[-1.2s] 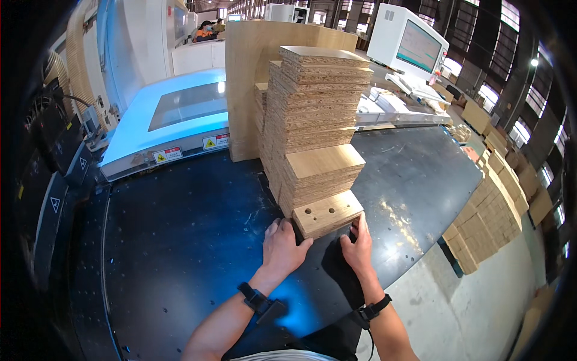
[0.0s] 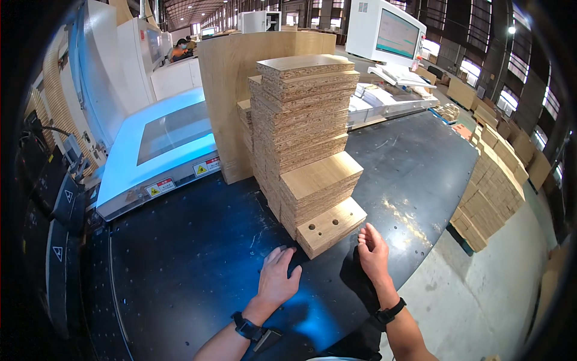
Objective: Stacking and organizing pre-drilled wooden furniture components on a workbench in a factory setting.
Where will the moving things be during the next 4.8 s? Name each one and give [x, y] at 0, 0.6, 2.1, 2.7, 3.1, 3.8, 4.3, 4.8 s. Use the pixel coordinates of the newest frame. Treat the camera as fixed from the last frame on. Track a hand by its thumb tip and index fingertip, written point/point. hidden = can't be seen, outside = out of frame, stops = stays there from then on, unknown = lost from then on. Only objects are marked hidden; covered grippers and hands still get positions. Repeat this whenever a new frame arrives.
left hand: [298, 268]/[294, 250] [297, 266]/[293, 248] [267, 253]/[270, 238] [256, 242]/[262, 227] [224, 289]/[227, 277] outside outside outside
right hand: [361, 240]/[366, 224] [362, 241]/[363, 229] [429, 331]/[423, 322] [504, 251]/[501, 241] [479, 205]/[472, 192] unknown

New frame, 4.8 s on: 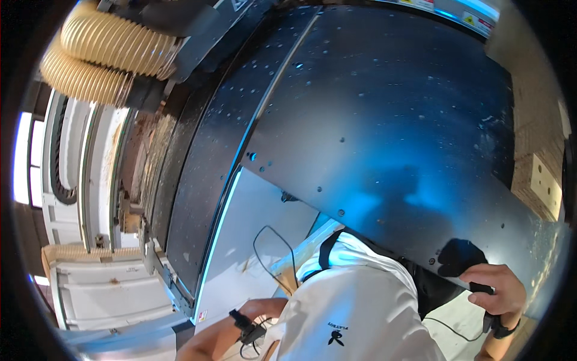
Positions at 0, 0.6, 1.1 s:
left hand: [296, 317]/[298, 311] [283, 285]/[281, 284] [297, 265]/[292, 262]
right hand: [470, 300]/[466, 279] [457, 312]/[454, 288] [427, 326]/[423, 306]

